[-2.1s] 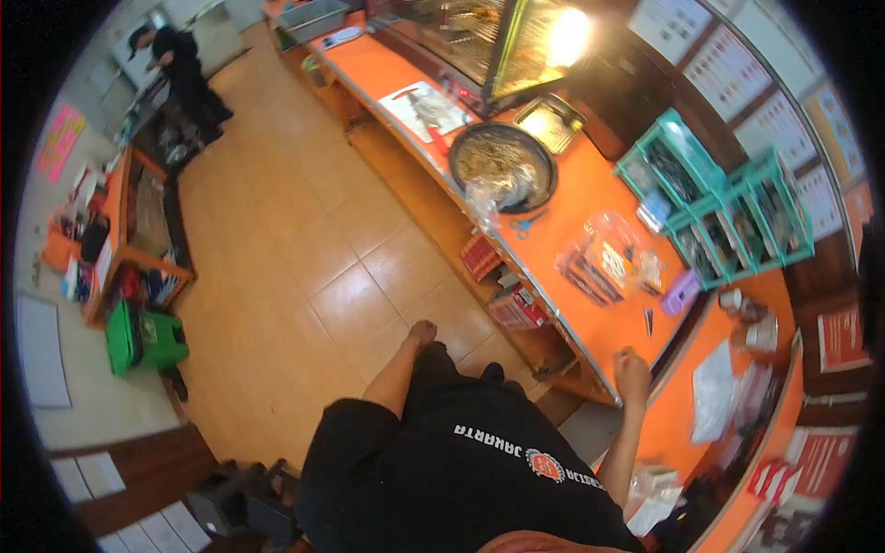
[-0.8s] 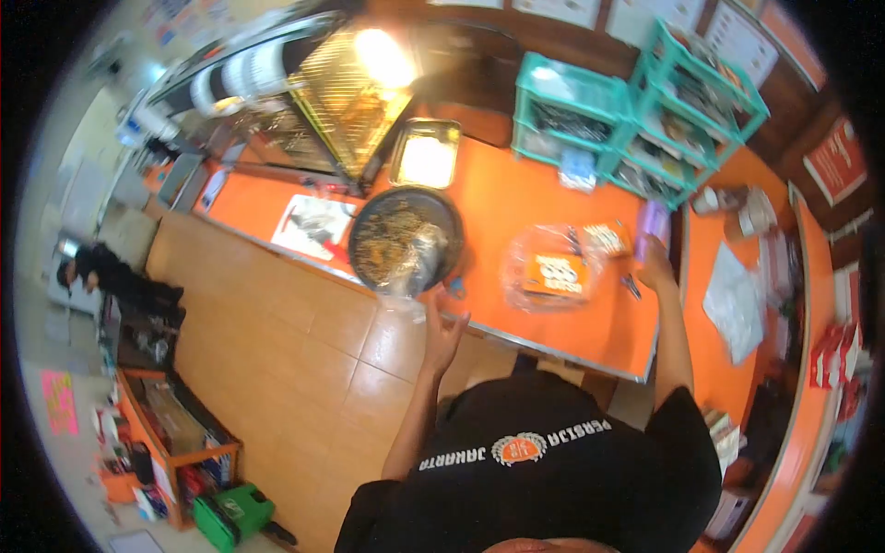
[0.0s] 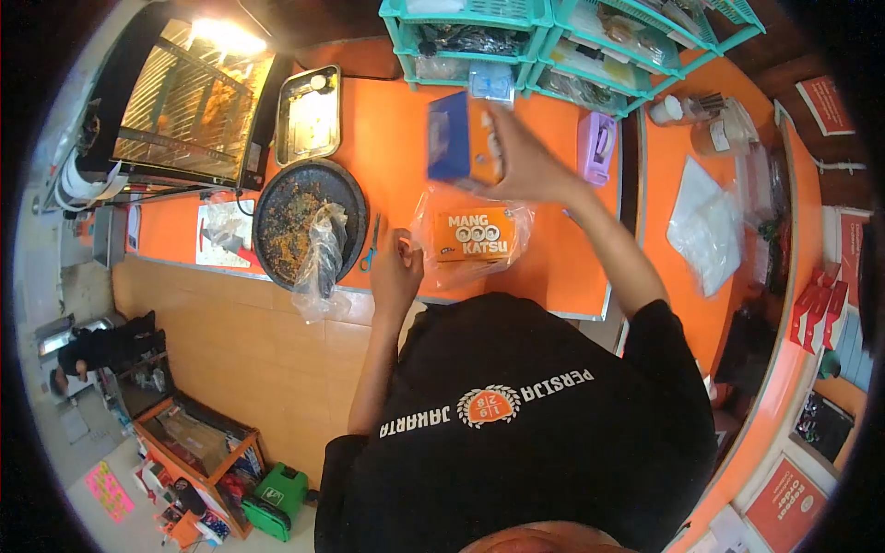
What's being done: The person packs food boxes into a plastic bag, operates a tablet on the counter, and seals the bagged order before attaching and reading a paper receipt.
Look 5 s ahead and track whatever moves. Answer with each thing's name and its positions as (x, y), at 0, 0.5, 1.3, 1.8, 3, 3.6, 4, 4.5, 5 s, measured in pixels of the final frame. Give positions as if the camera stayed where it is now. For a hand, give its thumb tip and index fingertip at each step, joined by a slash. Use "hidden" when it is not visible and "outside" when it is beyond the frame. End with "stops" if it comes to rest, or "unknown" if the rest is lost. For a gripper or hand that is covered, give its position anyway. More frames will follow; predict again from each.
orange and blue Mang Katsu food box: (466, 140) (468, 229) (480, 240) stops
clear disposable plastic glove: hidden hidden hidden hidden outside outside (339, 143) (338, 200) (342, 188)
left hand: (419, 251)/(405, 236) (407, 236)/(420, 247) (424, 248)/(410, 211) (426, 246)/(435, 223) (375, 246)/(382, 228) (316, 127)/(330, 112) (320, 147)/(328, 142) (314, 191)/(321, 191) (326, 182)/(330, 179)
right hand: (467, 192)/(478, 110) (476, 261)/(464, 196) (498, 267)/(499, 208) (553, 263)/(546, 256) (412, 2)/outside (369, 32)/(374, 26) (427, 6)/outside outside outside

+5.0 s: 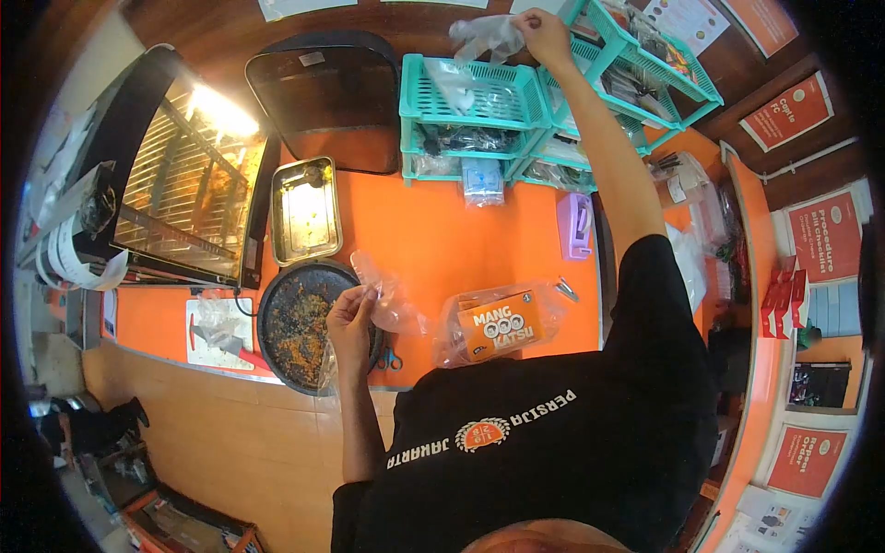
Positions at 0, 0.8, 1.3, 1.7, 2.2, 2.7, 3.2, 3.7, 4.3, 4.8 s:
clear disposable plastic glove: (387, 299) (451, 339) hidden hidden hidden hidden hidden hidden hidden hidden
clear disposable plastic glove: (487, 37) (526, 248) hidden hidden hidden hidden hidden hidden hidden hidden
left hand: (371, 293)/(372, 289) (469, 349)/(445, 298) (463, 349)/(459, 327) (454, 354)/(442, 331) (467, 346)/(447, 309) (482, 343)/(465, 316) (484, 337)/(476, 311) (478, 327)/(463, 286) (480, 340)/(467, 299) (479, 365)/(467, 310)
right hand: (513, 20)/(519, 17) (551, 260)/(543, 247) (436, 355)/(441, 359) (487, 361)/(464, 325) (503, 352)/(501, 309) (677, 159)/(685, 165) (687, 160)/(689, 160) (594, 301)/(586, 283) (478, 316)/(475, 302) (485, 305)/(487, 299)

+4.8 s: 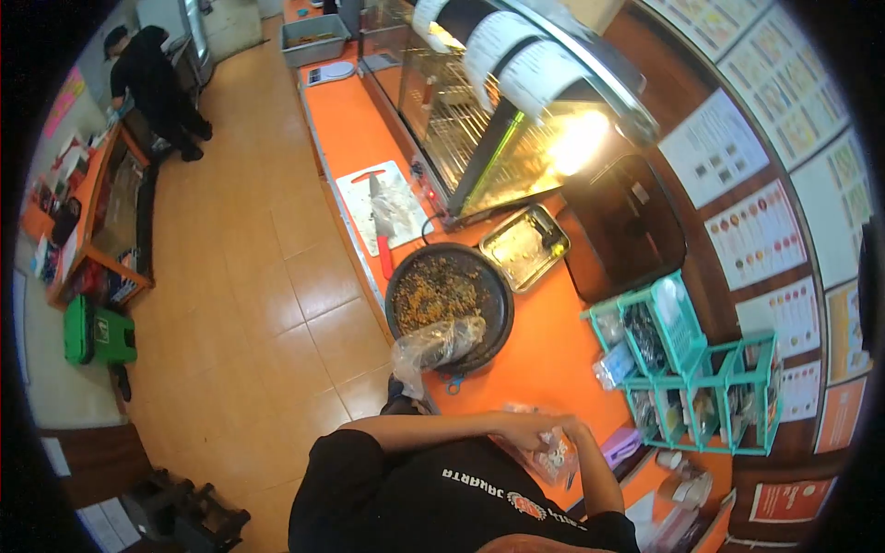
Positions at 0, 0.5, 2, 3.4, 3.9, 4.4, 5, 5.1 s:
orange and blue Mang Katsu food box: (549, 456) (546, 452) (542, 423) (554, 426) (542, 429) (541, 431) (621, 448) (591, 425)
orange and blue Mang Katsu food box: hidden hidden hidden hidden hidden hidden (634, 476) (606, 469)
clear plastic bag: (542, 445) (540, 444) (560, 431) (569, 428) (556, 432) (556, 437) (640, 463) (613, 445)
left hand: (546, 451)/(577, 417) (568, 428)/(585, 397) (590, 467)/(598, 460) (569, 449)/(578, 429) (552, 423)/(560, 397) (573, 416)/(567, 405) (680, 430)/(658, 438) (684, 432)/(664, 441)
right hand: (549, 428)/(546, 426) (581, 488)/(596, 483) (526, 431)/(573, 415) (550, 419)/(555, 404) (556, 414)/(554, 411) (593, 451)/(576, 441) (611, 446)/(585, 425) (603, 449)/(581, 421)

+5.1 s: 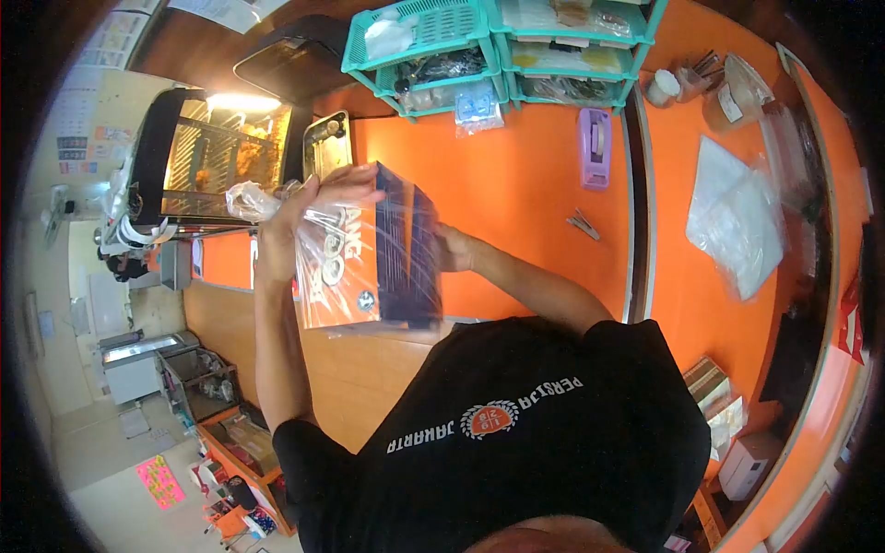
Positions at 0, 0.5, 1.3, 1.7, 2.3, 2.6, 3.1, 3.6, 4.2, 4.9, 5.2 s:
orange and blue Mang Katsu food box: (348, 249) (380, 217) (487, 237) (490, 246) (491, 236) stops
clear plastic bag: (354, 249) (371, 212) (482, 231) (487, 233) stops
thin white cable tie: hidden hidden hidden hidden hidden (677, 80) (670, 65) (496, 227) hidden hidden hidden
left hand: (307, 178)/(365, 181) (360, 182)/(366, 150) (502, 227)/(502, 204) (484, 240)/(487, 230) (481, 231)/(474, 228) (484, 230)/(475, 228) (478, 234)/(475, 230) (472, 236)/(479, 227) (475, 230)/(478, 220) (480, 225)/(479, 225) (476, 222)/(482, 222)
right hand: (439, 221)/(394, 230) (453, 296)/(448, 278) (485, 230)/(485, 204) (482, 223)/(472, 214) (676, 85)/(677, 86) (679, 83)/(681, 86) (687, 74)/(684, 70) (502, 232)/(506, 227) (502, 242)/(497, 228) (487, 245)/(489, 244) (486, 246)/(487, 244)

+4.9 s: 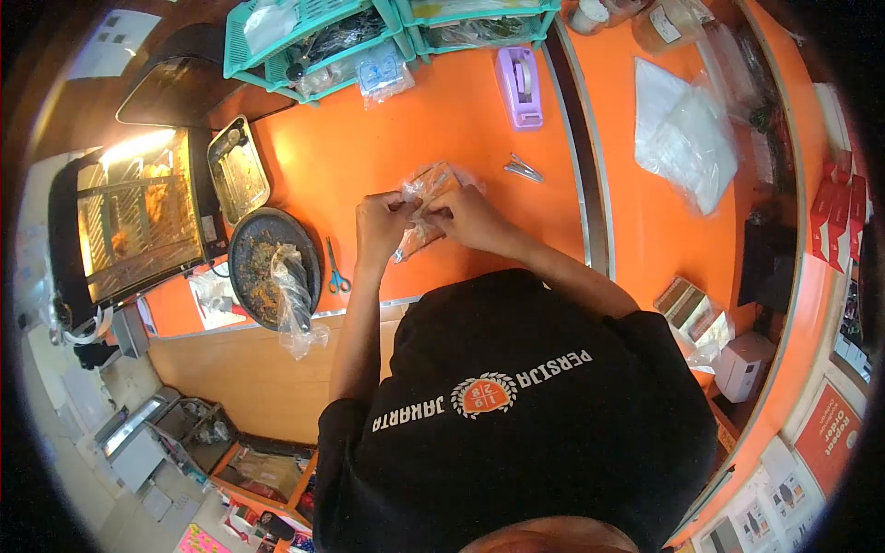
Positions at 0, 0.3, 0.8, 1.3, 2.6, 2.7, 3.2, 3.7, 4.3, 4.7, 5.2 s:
clear plastic bag: (429, 206) (429, 203) (424, 202) (425, 204) (428, 203) (428, 203) (421, 212) (394, 230) (385, 238) (358, 252) (358, 252)
white paper receipt: (83, 332) (83, 332) (83, 332) (83, 332) (83, 332) (83, 332) (83, 332) (83, 332) (107, 369) (309, 302) (387, 261)
left hand: (415, 202)/(413, 202) (410, 200)/(416, 198) (425, 212)/(425, 208) (424, 214)/(425, 211) (428, 210)/(429, 203) (428, 213)/(428, 204) (418, 223)/(415, 214) (138, 329)/(144, 324) (121, 368)/(120, 358) (322, 306)/(323, 289) (410, 312)/(411, 290)
right hand: (428, 224)/(430, 221) (427, 223)/(427, 220) (441, 211)/(443, 210) (439, 199)/(435, 194) (443, 206)/(440, 199) (447, 206)/(443, 201) (451, 204)/(445, 194) (432, 210)/(432, 207) (420, 205)/(422, 196) (293, 282)/(286, 242) (387, 213)/(361, 196)

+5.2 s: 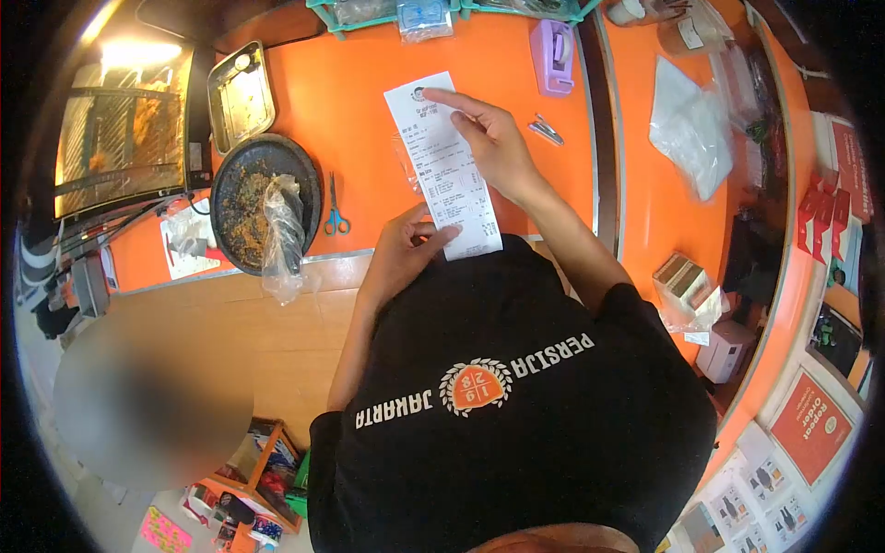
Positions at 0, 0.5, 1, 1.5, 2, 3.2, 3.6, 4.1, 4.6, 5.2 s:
orange and blue Mang Katsu food box: (453, 141) (453, 141) (453, 141) (453, 141) (453, 141) (453, 141) (453, 141) (453, 141) (453, 141) (472, 142)
clear plastic bag: (404, 159) (404, 159) (404, 159) (404, 159) (404, 159) (477, 133) (478, 133) (478, 118) (493, 133) (498, 135)
white paper receipt: (444, 169) (489, 119) (506, 135) (505, 144) (498, 133) (497, 178) (502, 180) (503, 176) (537, 184) (541, 190)
left hand: (455, 233)/(454, 211) (461, 176)/(461, 146) (489, 199)/(498, 194) (500, 213)/(500, 216) (473, 189)/(465, 193) (452, 135)/(454, 138) (445, 136)/(442, 134) (480, 139)/(473, 130) (459, 131)/(460, 130) (475, 128)/(474, 116)
right hand: (454, 119)/(428, 97) (506, 97)/(493, 68) (519, 101)/(507, 68) (506, 105)/(498, 77) (497, 120)/(487, 100) (471, 131)/(470, 128) (478, 132)/(477, 134) (478, 130)/(469, 121) (499, 139)/(508, 113) (500, 155)/(508, 142)

